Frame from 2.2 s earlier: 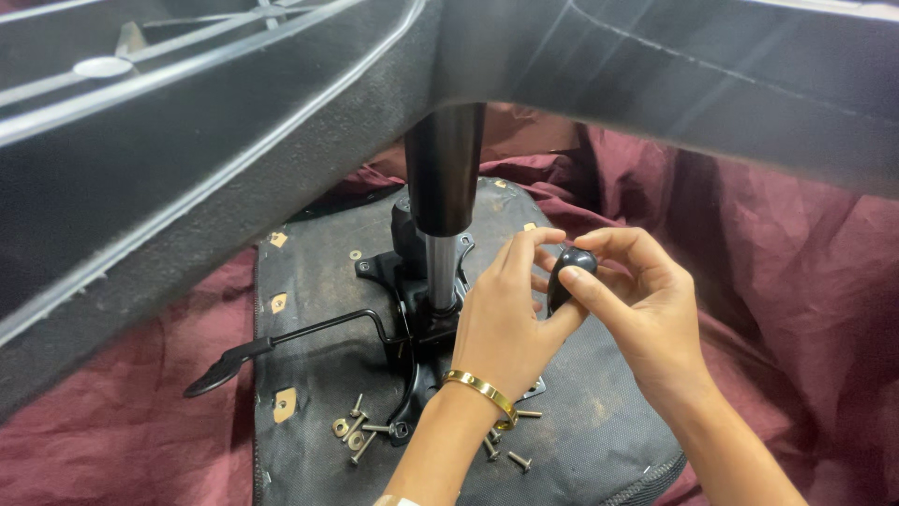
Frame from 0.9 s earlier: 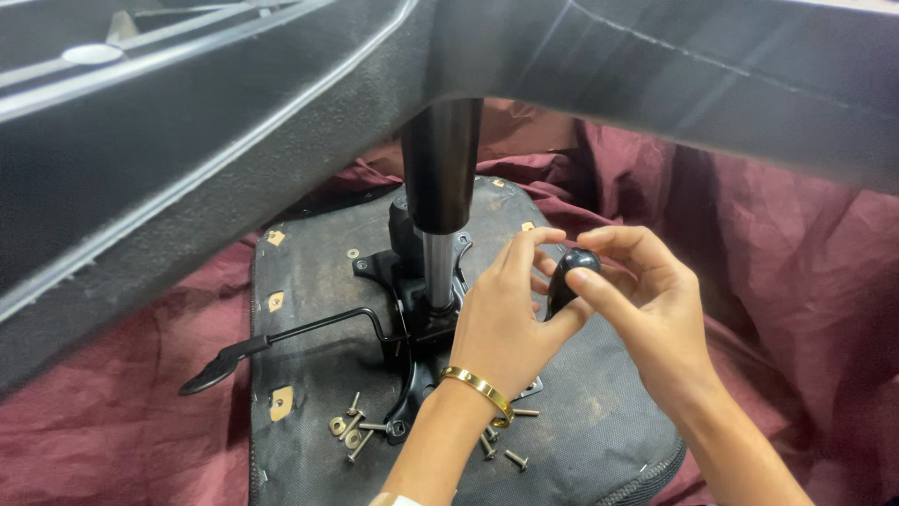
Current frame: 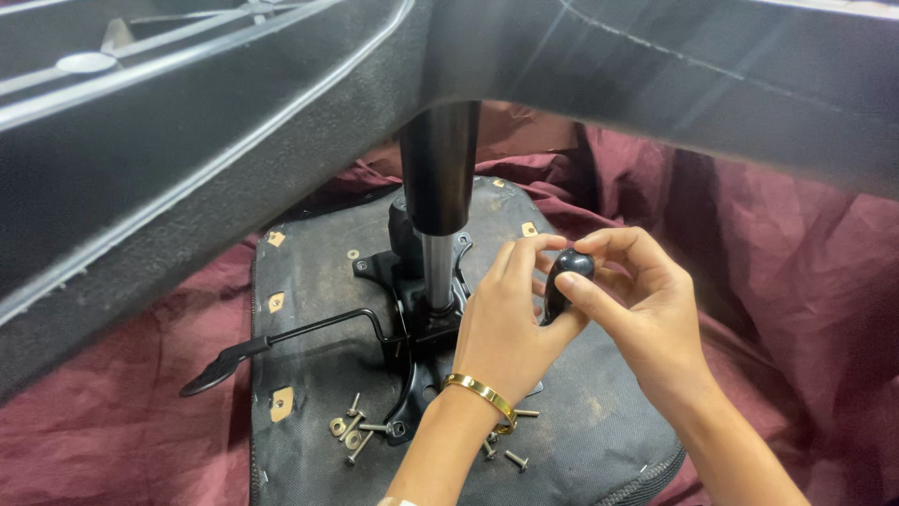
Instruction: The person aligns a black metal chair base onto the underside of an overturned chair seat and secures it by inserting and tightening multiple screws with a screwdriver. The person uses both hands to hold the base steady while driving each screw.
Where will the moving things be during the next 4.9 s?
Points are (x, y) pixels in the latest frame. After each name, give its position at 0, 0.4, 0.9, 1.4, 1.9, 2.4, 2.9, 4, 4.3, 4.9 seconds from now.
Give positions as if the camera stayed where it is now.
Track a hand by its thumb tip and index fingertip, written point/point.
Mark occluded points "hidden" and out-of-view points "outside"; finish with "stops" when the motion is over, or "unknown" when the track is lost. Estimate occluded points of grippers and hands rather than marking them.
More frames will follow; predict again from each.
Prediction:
black-handled screwdriver: (560, 290) (561, 290) (561, 291) (564, 292) (563, 313) (555, 311) (558, 303) (558, 293) stops
left hand: (594, 307)/(562, 242) (595, 308)/(563, 237) (590, 300)/(562, 238) (584, 311)/(559, 246) (543, 389)/(541, 369) (540, 389)/(532, 382) (576, 330)/(550, 273) (587, 300)/(558, 237) (583, 308)/(559, 248) (587, 312)/(558, 253)
right hand: (570, 282)/(580, 248) (571, 279)/(575, 245) (580, 279)/(576, 244) (579, 276)/(569, 249) (566, 280)/(562, 253) (566, 286)/(559, 247) (566, 282)/(557, 246) (571, 287)/(576, 254) (587, 281)/(580, 255) (575, 280)/(573, 250)

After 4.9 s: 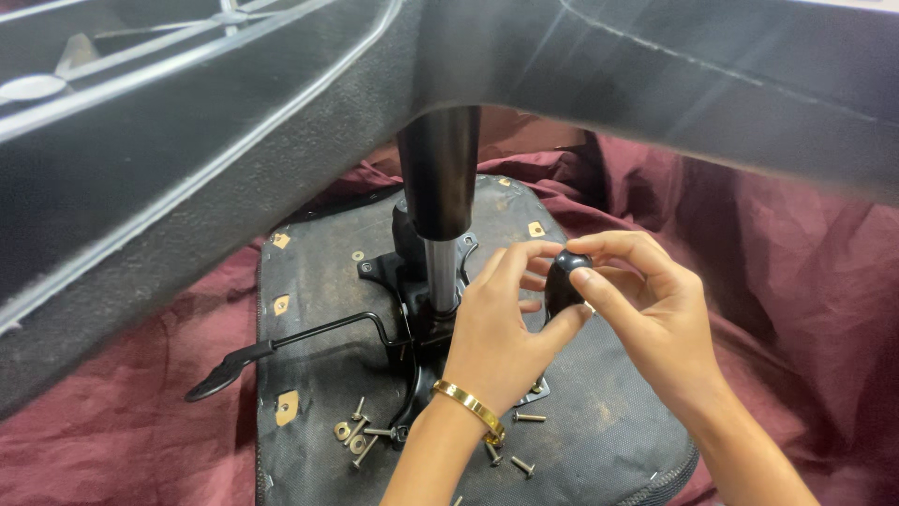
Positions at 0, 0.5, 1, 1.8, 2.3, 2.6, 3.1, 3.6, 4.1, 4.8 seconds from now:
left hand: (590, 313)/(561, 253) (589, 306)/(555, 261) (591, 308)/(550, 265) (576, 301)/(539, 242) (580, 297)/(539, 234) (577, 300)/(536, 251) (575, 296)/(530, 249) (589, 301)/(541, 246) stops
right hand: (579, 280)/(577, 249) (576, 281)/(588, 253) (578, 275)/(579, 255) (546, 280)/(541, 250) (540, 265)/(549, 239) (554, 272)/(552, 246) (549, 277)/(543, 237) (563, 290)/(564, 251) (563, 290)/(561, 249) (571, 283)/(562, 250)

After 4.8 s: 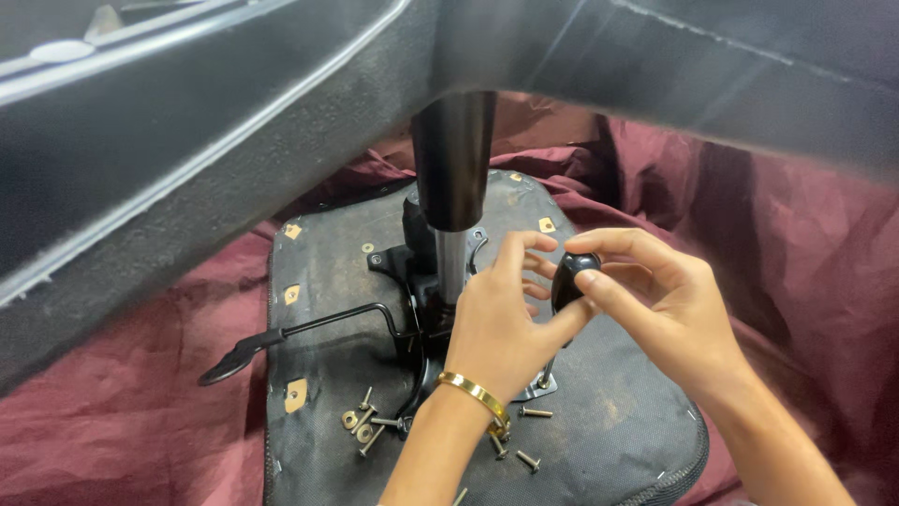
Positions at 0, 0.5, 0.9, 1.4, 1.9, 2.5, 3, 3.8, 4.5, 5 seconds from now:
left hand: (599, 307)/(550, 247) (605, 308)/(570, 256) (597, 308)/(567, 255) (597, 315)/(575, 272) (583, 319)/(572, 250) (605, 314)/(566, 255) (600, 323)/(571, 278) (592, 313)/(563, 266) (587, 309)/(567, 265) (612, 327)/(590, 271)
right hand: (583, 283)/(575, 249) (589, 284)/(579, 247) (587, 287)/(577, 248) (589, 296)/(575, 258) (577, 302)/(572, 253) (586, 305)/(578, 263) (591, 312)/(574, 271) (572, 296)/(572, 261) (575, 300)/(571, 250) (584, 294)/(596, 256)

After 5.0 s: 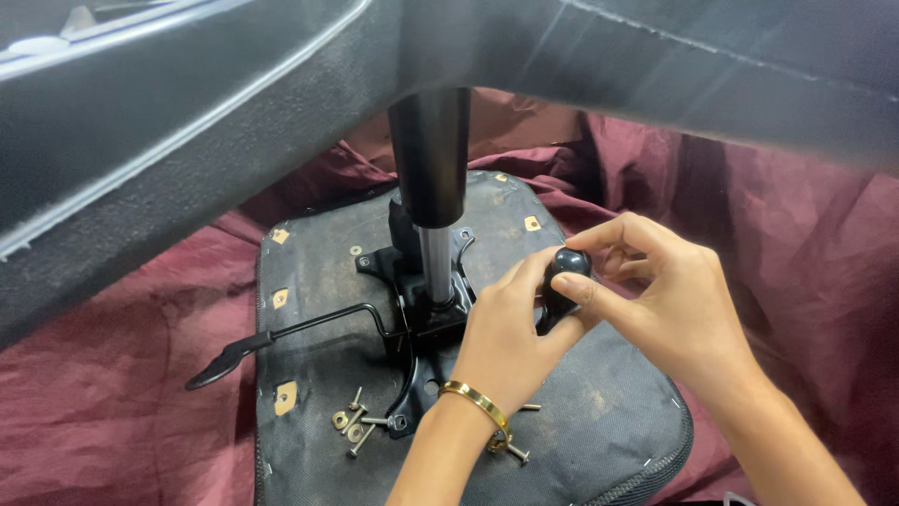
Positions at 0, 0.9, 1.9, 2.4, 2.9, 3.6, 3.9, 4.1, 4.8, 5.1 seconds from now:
black-handled screwdriver: (560, 290) (563, 288) (591, 290) (585, 282) (573, 281) (575, 283) (575, 285) (572, 287) (573, 301) (575, 285)
left hand: (592, 313)/(570, 260) (590, 303)/(565, 275) (628, 300)/(601, 287) (617, 296)/(611, 291) (614, 292)/(614, 270) (616, 292)/(610, 273) (612, 300)/(608, 256) (604, 295)/(602, 292) (597, 324)/(575, 279) (607, 301)/(587, 311)
right hand: (563, 282)/(575, 245) (562, 295)/(549, 238) (574, 282)/(613, 254) (562, 300)/(572, 236) (566, 289)/(574, 245) (544, 286)/(597, 271) (540, 286)/(594, 270) (537, 294)/(577, 267) (556, 273)/(582, 259) (541, 279)/(573, 267)

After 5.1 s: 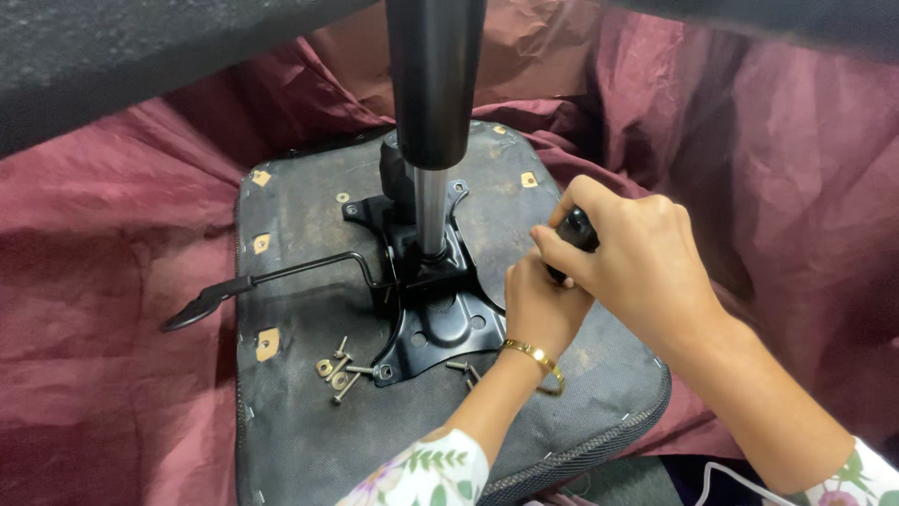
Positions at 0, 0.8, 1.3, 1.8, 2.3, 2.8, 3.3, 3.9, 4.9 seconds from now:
left hand: (598, 265)/(578, 275) (595, 258)/(577, 258) (603, 276)/(585, 269) (589, 275)/(579, 285) (620, 273)/(590, 266) (623, 289)/(602, 279) (634, 278)/(596, 265) (607, 274)/(598, 279) (619, 269)/(602, 266)
right hand: (536, 235)/(569, 225) (540, 267)/(569, 230) (532, 246)/(591, 235) (528, 272)/(563, 227) (544, 271)/(600, 240) (545, 255)/(612, 235) (544, 254)/(621, 252) (536, 251)/(616, 249) (533, 262)/(609, 240)

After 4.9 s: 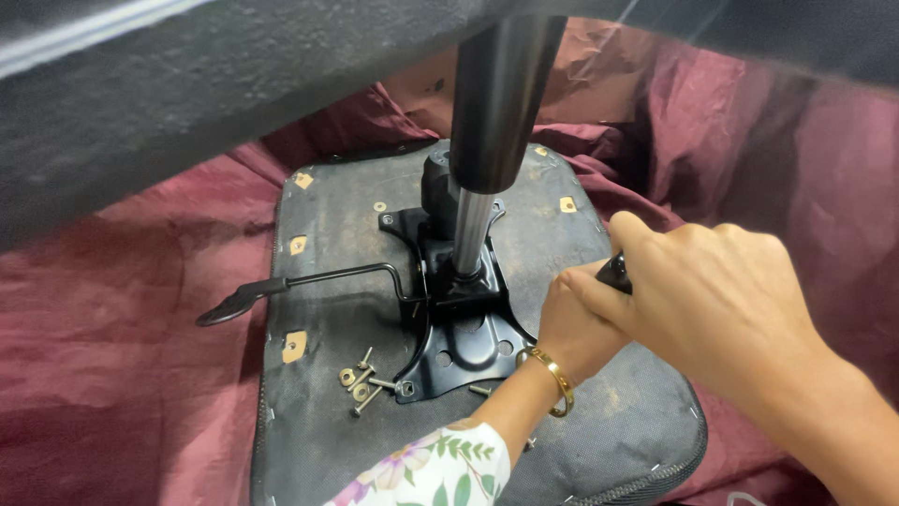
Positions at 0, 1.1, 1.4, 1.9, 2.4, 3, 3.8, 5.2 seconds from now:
black-handled screwdriver: (612, 275) (620, 278) (616, 268) (625, 268) (609, 269) (608, 269) (601, 264) (593, 280)
left hand: (661, 301)/(642, 295) (664, 297)/(646, 275) (648, 298)/(641, 294) (662, 293)/(644, 280) (641, 277)/(630, 272) (636, 278)/(628, 284) (625, 283)/(616, 295) (631, 283)/(611, 280)
right hand: (574, 285)/(657, 271) (599, 286)/(649, 262) (587, 277)/(661, 271) (599, 286)/(610, 236) (570, 277)/(634, 259) (563, 277)/(636, 260) (559, 267)/(636, 266) (590, 160)/(577, 192)

